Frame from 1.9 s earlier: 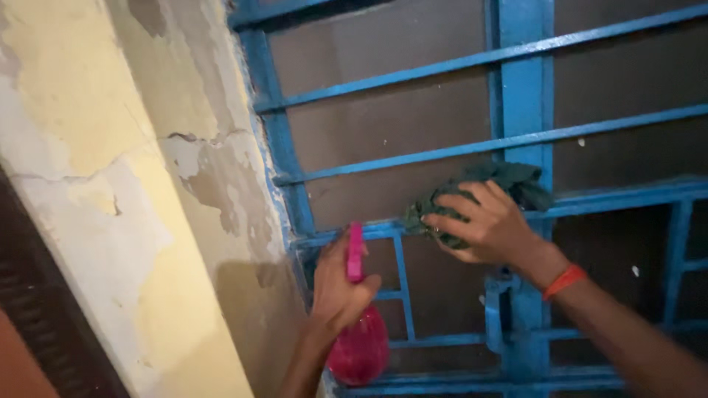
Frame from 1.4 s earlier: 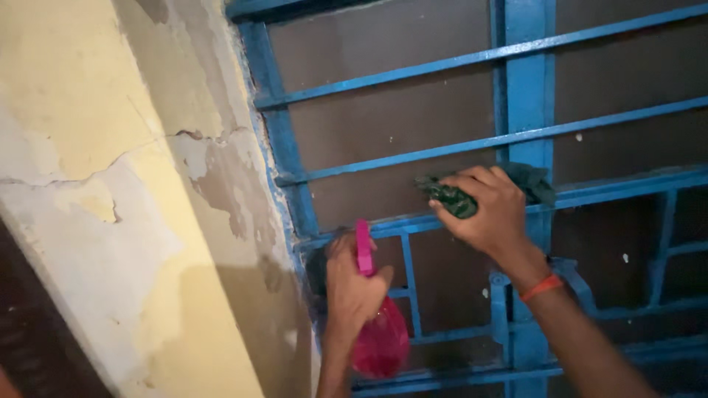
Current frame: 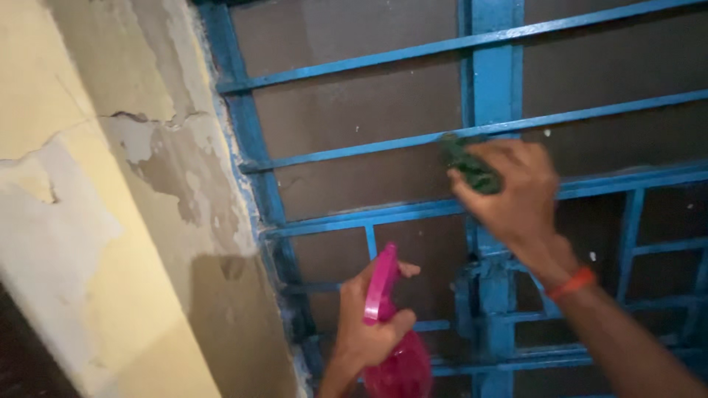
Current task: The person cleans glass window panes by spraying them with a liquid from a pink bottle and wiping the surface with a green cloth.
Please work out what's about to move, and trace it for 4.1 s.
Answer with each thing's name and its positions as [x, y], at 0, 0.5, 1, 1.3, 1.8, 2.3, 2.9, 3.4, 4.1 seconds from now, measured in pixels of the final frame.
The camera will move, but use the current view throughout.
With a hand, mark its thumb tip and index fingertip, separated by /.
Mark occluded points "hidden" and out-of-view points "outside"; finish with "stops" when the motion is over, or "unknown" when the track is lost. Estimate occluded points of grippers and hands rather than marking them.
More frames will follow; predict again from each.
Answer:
pink spray bottle: [393, 343] [399, 305] [332, 304] [282, 307] [289, 300] [286, 300] [271, 229] stops
green cloth: [478, 171] [514, 189] [498, 82] [434, 103] [324, 133] [445, 114] [345, 132] [451, 118] [339, 146]
left hand: [405, 314]/[404, 273] [414, 257]/[410, 229] [333, 261]/[322, 212] [289, 261]/[278, 228] [294, 249]/[277, 219] [294, 248]/[284, 227] [278, 172]/[264, 156] stops
right hand: [456, 180]/[473, 153] [490, 186]/[512, 164] [475, 93]/[497, 61] [401, 113]/[407, 84] [287, 159]/[265, 150] [420, 123]/[411, 108] [312, 156]/[299, 142] [430, 136]/[428, 116] [315, 154]/[309, 139]

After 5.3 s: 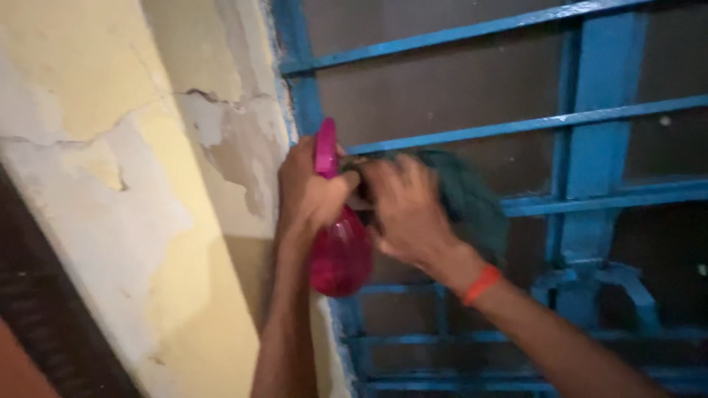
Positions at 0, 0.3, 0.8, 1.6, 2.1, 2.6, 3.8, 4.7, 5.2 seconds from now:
green cloth: [448, 197] [433, 191] [532, 176] [424, 194] [551, 90] [394, 125] [391, 143] [568, 117] outside
left hand: [351, 175]/[336, 156] [350, 178]/[339, 156] [349, 176]/[338, 153] [349, 177]/[335, 158] [347, 176]/[337, 152] [348, 172]/[334, 150] [347, 172]/[333, 152] [349, 174]/[331, 156] [336, 175]/[329, 151]
right hand: [365, 226]/[365, 177] [391, 225]/[368, 195] [504, 212]/[527, 157] [388, 214]/[382, 174] [511, 92]/[529, 61] [369, 153]/[367, 114] [364, 173]/[358, 138] [534, 130]/[549, 102] outside

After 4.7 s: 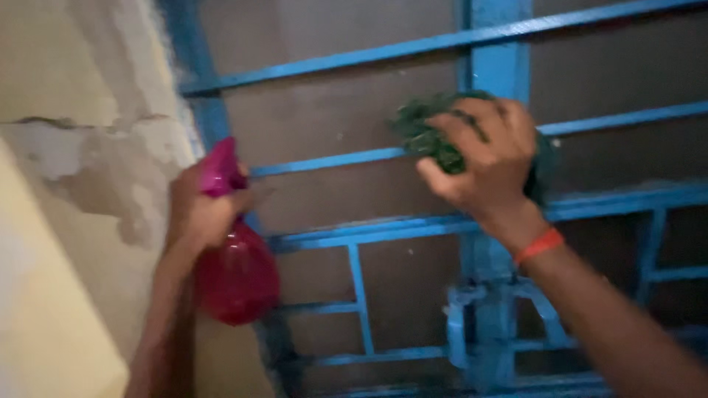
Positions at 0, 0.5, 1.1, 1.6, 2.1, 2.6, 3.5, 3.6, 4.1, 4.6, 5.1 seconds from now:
pink spray bottle: [234, 249] [239, 246] [238, 249] [237, 245] [234, 251] [320, 195] [351, 176] [319, 185] [259, 227] [260, 233] [264, 231]
green cloth: [459, 138] [618, 103] [443, 131] [634, 63] [548, 93] [547, 94] [554, 92] [552, 94] outside [317, 25] [357, 28]
left hand: [258, 193]/[241, 175] [244, 195]/[239, 170] [253, 194]/[236, 174] [244, 196]/[236, 174] [258, 191]/[233, 172] [336, 113]/[327, 101] [362, 94]/[350, 86] [330, 105]/[319, 99] [261, 164]/[261, 148] [268, 169]/[257, 152] [270, 169]/[261, 152]
right hand: [432, 150]/[440, 124] [603, 114]/[616, 94] [420, 158]/[421, 124] [627, 83]/[639, 57] [527, 106]/[542, 69] [533, 106]/[551, 73] [543, 108]/[555, 71] [540, 107]/[555, 71] outside [272, 37]/outside [334, 47]/[334, 7]

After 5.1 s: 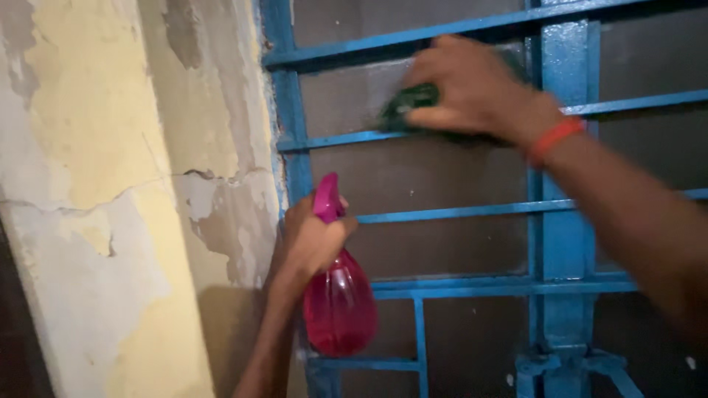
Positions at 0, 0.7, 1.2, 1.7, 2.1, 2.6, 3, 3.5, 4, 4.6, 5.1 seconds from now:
green cloth: [437, 105] [462, 101] [339, 97] [516, 74] [531, 139] [502, 150] [360, 161] [493, 167] [433, 168] [485, 196] [445, 209]
right hand: [416, 120]/[417, 88] [410, 111]/[420, 85] [316, 117]/[292, 96] [492, 75]/[477, 55] [496, 174]/[538, 127] [465, 164]/[513, 148] [339, 177]/[357, 149] [474, 173]/[501, 137] [410, 182]/[433, 155] [458, 220]/[458, 180] [442, 245]/[433, 225]

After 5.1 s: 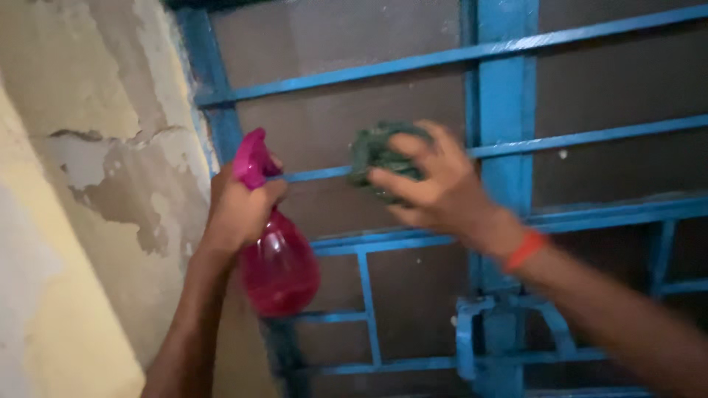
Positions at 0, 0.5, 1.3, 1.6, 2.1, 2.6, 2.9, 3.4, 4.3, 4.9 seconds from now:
green cloth: [387, 159] [330, 174] [366, 159] [294, 163] [445, 135] [448, 122] [410, 133] [511, 132] [349, 148] [450, 128]
right hand: [387, 196]/[374, 176] [346, 205]/[322, 187] [349, 193]/[355, 164] [281, 180]/[270, 145] [420, 157]/[435, 112] [425, 138]/[451, 105] [391, 155]/[403, 122] [502, 171]/[489, 127] [338, 170]/[342, 138] [430, 145]/[450, 111]

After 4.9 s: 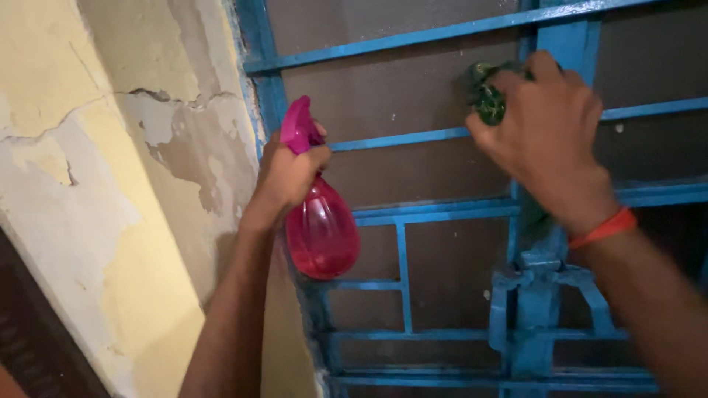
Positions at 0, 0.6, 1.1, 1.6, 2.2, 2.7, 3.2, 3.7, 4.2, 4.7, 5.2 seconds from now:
pink spray bottle: [319, 206] [316, 205] [314, 206] [299, 205] [303, 205] [308, 205] stops
green cloth: [500, 99] [379, 154] [461, 187] [373, 185] [500, 179] [398, 194] [504, 96] [415, 109] [397, 131] [481, 128] [406, 124]
left hand: [324, 153]/[322, 136] [322, 151]/[319, 133] [319, 154]/[317, 135] [314, 156]/[318, 137] [311, 159]/[317, 138] [320, 154]/[319, 138] stops
right hand: [476, 117]/[501, 81] [376, 191]/[367, 159] [442, 219]/[427, 192] [358, 220]/[328, 192] [484, 213]/[483, 182] [383, 227]/[370, 201] [485, 114]/[489, 76] [379, 139]/[390, 97] [374, 137]/[374, 101] [455, 151]/[485, 93] [384, 140]/[383, 116]

